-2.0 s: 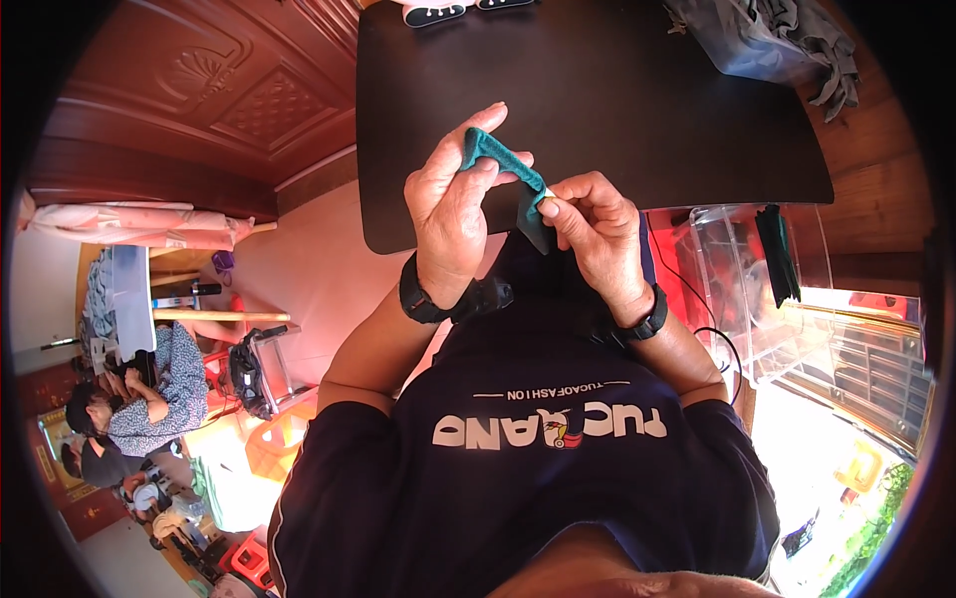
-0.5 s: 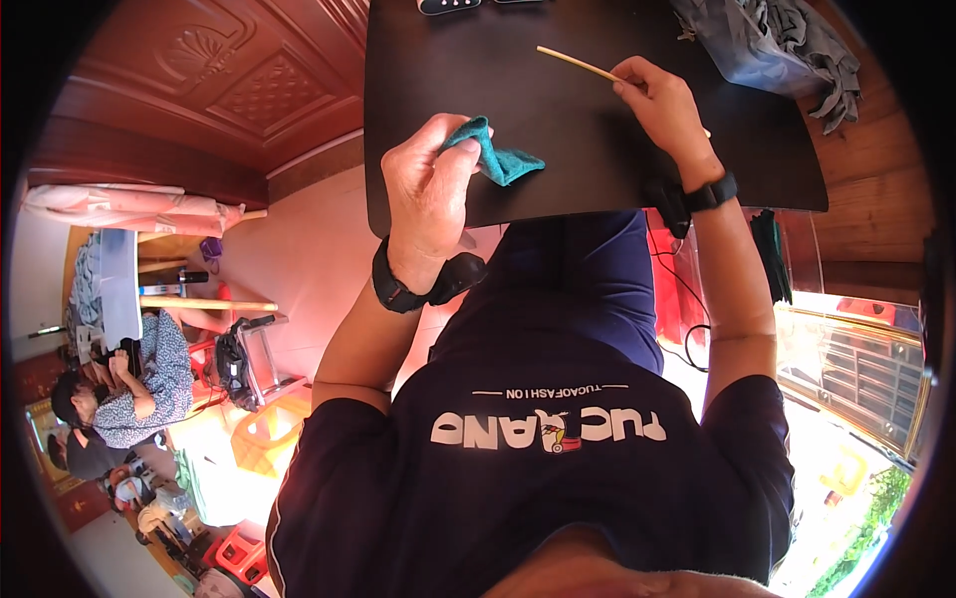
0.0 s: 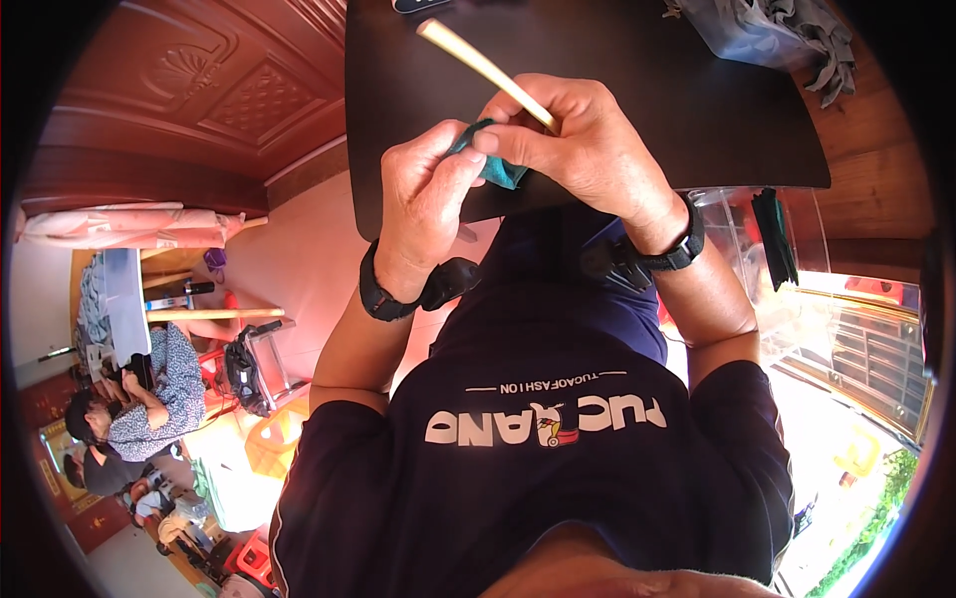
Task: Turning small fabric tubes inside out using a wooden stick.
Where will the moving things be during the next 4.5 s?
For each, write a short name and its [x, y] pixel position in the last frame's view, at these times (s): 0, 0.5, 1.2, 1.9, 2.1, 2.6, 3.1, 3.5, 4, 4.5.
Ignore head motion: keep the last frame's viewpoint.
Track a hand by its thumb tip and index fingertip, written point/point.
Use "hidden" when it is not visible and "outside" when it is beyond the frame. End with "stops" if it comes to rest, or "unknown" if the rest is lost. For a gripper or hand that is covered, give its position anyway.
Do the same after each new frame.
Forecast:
dark green velvet fabric tube: [493, 161] [449, 133] [466, 145] [490, 127] [513, 113] [535, 104] [554, 88] [525, 99] [531, 97] [552, 86]
thin wooden stick: [496, 75] [554, 14] [467, 50] [530, 18] [547, 25] [620, 41] [632, 57] stops
left hand: [475, 143]/[485, 148] [414, 104]/[449, 94] [448, 113]/[458, 140] [472, 134]/[474, 142] [468, 140]/[474, 139] [438, 109]/[444, 88] [493, 187]/[492, 119] [465, 211]/[475, 128] [423, 170]/[422, 140] [497, 192]/[506, 122]
right hand: [486, 143]/[491, 133] [549, 58]/[557, 51] [486, 113]/[482, 108] [509, 61]/[511, 69] [555, 53]/[562, 59] [625, 55]/[626, 37] [489, 158]/[490, 93] [546, 128]/[558, 69] [575, 103]/[586, 56] [478, 160]/[487, 95]

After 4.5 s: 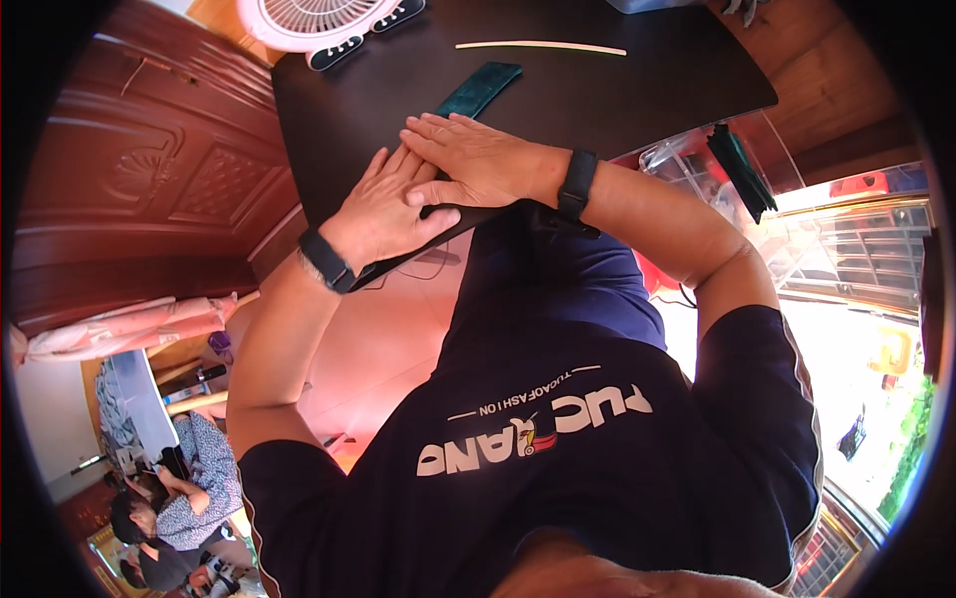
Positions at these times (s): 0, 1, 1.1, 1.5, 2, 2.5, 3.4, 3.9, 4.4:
dark green velvet fabric tube: [469, 99] [446, 132] [464, 140] [768, 166] [775, 132] [744, 152] [740, 154] [746, 163] [732, 150]
left hand: [447, 215]/[438, 146] [405, 232]/[408, 188] [401, 230]/[406, 196] [401, 212]/[408, 184] [396, 217]/[405, 191] [400, 224]/[406, 196] [400, 240]/[410, 204] stops
right hand: [418, 191]/[413, 127] [500, 99]/[497, 94] [528, 111]/[523, 102] [791, 173]/[788, 156] [798, 154]/[797, 146] [769, 174]/[768, 175] [752, 175]/[756, 173] [770, 181]/[771, 172] [753, 165]/[755, 163]

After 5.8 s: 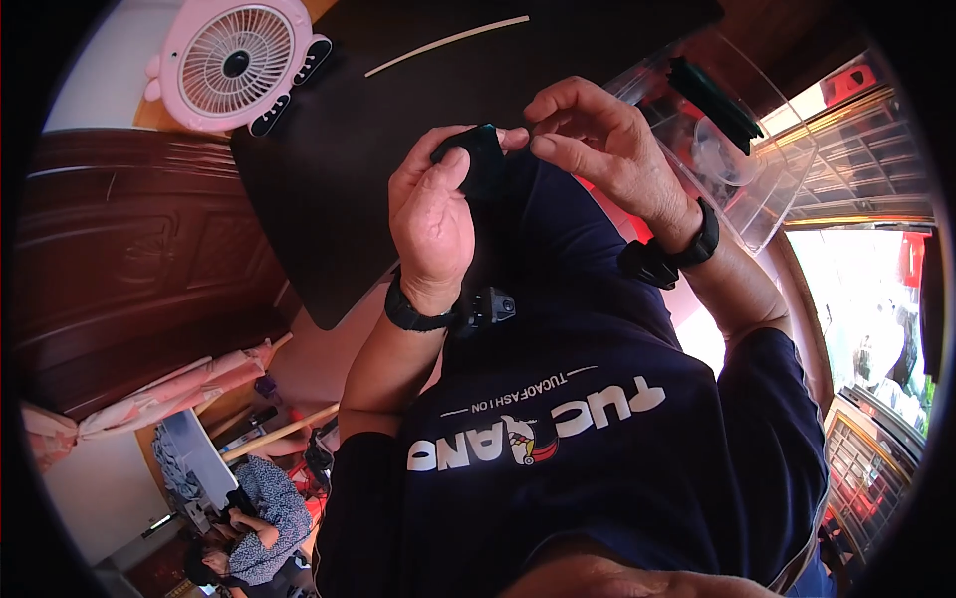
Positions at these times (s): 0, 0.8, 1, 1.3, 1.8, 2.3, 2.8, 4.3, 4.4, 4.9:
dark green velvet fabric tube: [478, 161] [485, 176] [477, 166] [464, 163] [390, 164] [396, 176] [424, 181] [435, 191] [436, 191] [443, 183]
left hand: [453, 155]/[486, 130] [443, 168]/[469, 136] [445, 177]/[460, 144] [478, 156]/[498, 130] [289, 159]/[329, 113] [281, 182]/[313, 143] [303, 183]/[307, 150] [412, 186]/[425, 172] [409, 187]/[422, 172] [431, 193]/[438, 164]
right hand: [535, 149]/[531, 121] [479, 165]/[481, 146] [483, 148]/[481, 136] [475, 135]/[463, 124] [488, 178]/[476, 158] [482, 176]/[479, 167] [473, 188]/[470, 170] [465, 222]/[471, 158] [464, 226]/[469, 165] [472, 198]/[479, 186]

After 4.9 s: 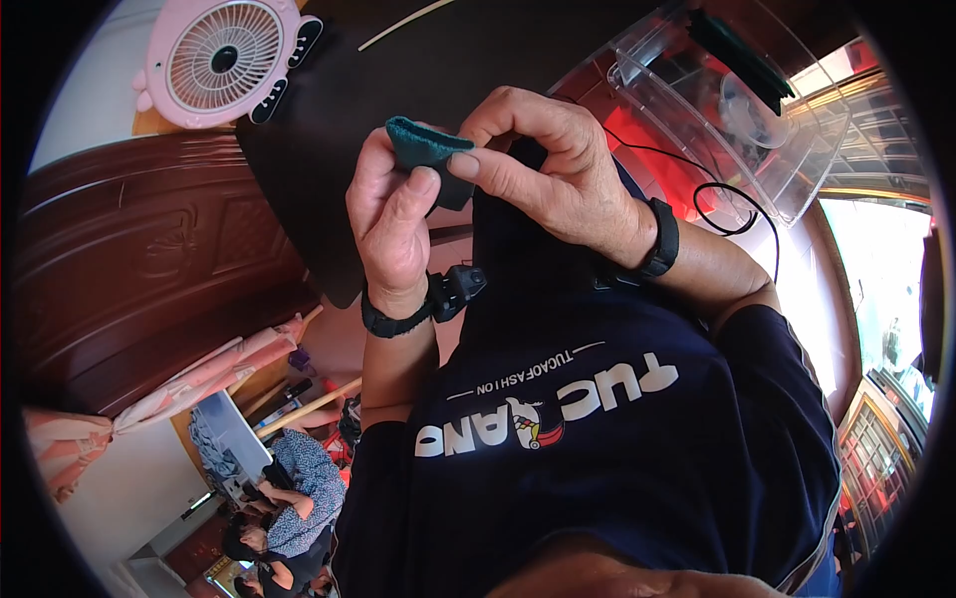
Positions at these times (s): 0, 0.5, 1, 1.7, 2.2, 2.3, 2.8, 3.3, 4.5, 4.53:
dark green velvet fabric tube: [432, 157] [472, 135] [430, 94] [691, 17] [756, 2] [739, 0] [739, 37] [728, 31] [713, 29] [712, 27]
left hand: [419, 169]/[425, 136] [474, 197]/[496, 157] [393, 177]/[408, 174] [404, 186]/[418, 181] [371, 221]/[387, 218] [370, 222]/[387, 219] [373, 240]/[387, 229] [383, 249]/[393, 235] stops
right hand: [461, 171]/[469, 157] [468, 69]/[467, 60] [462, 51]/[455, 18] [731, 11]/outside [779, 8]/outside [777, 15]/outside [782, 59]/[779, 60] [762, 57]/[763, 58] [729, 27]/[731, 28] [729, 25]/[731, 27]

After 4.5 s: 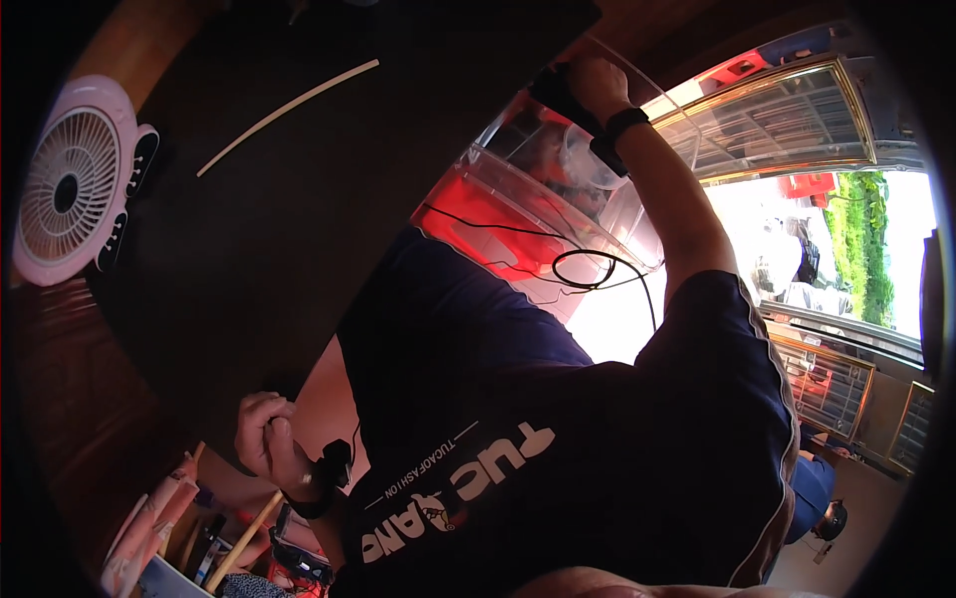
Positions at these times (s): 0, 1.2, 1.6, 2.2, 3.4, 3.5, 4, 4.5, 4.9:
dark green velvet fabric tube: [556, 81] [558, 85] [549, 81] [554, 85] [589, 100] stops
left hand: [282, 420]/[283, 402] [283, 420]/[284, 402] [277, 418]/[280, 402] [265, 421]/[267, 407] [134, 330]/[147, 317] [138, 328]/[151, 315] [147, 331]/[162, 321] [156, 322]/[171, 314] [162, 324]/[177, 315]
right hand: [572, 75]/[573, 74] [581, 62]/[589, 61] [538, 87]/[553, 66] [555, 91]/[559, 71] outside outside unknown

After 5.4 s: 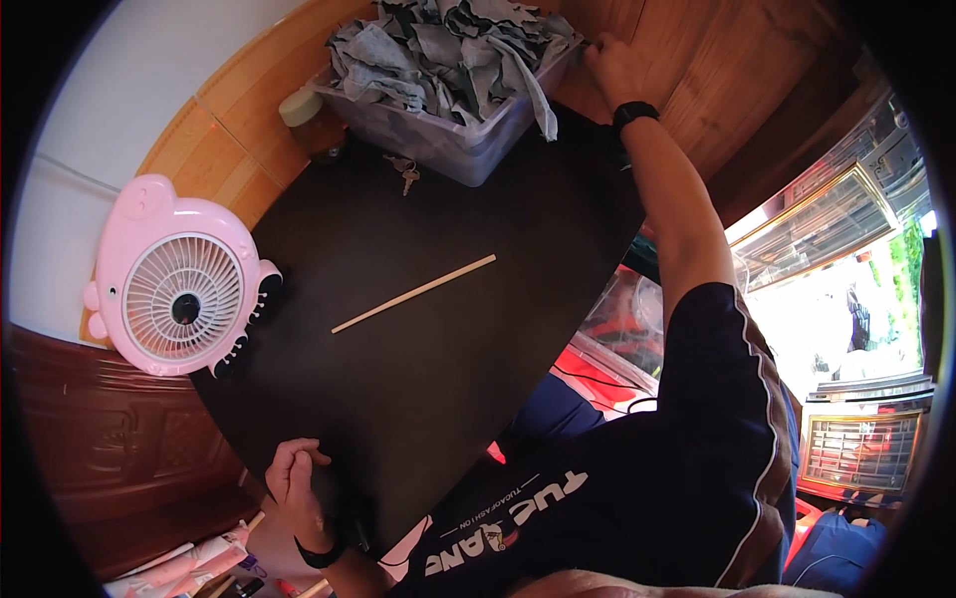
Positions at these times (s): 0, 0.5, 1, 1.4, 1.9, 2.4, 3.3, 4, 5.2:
grey-blue fabric tube: hidden [584, 16] [585, 27] [569, 147] [453, 561] [313, 544] [317, 544] [320, 552] [326, 549]
left hand: [301, 452]/[314, 446] [306, 453]/[318, 445] [308, 447]/[321, 444] [285, 461]/[299, 448] [475, 565]/[448, 530] [333, 536]/[345, 523] [334, 531]/[338, 518] [337, 538]/[340, 524] [369, 560]/[380, 539]
right hand: [589, 49]/[593, 46] [614, 9]/[614, 4] [606, 43]/[607, 45] [736, 81]/[729, 84] [504, 593]/[511, 571] [651, 328]/[659, 301] [654, 323]/[651, 328] [652, 366]/[649, 371] [705, 423]/[708, 427]

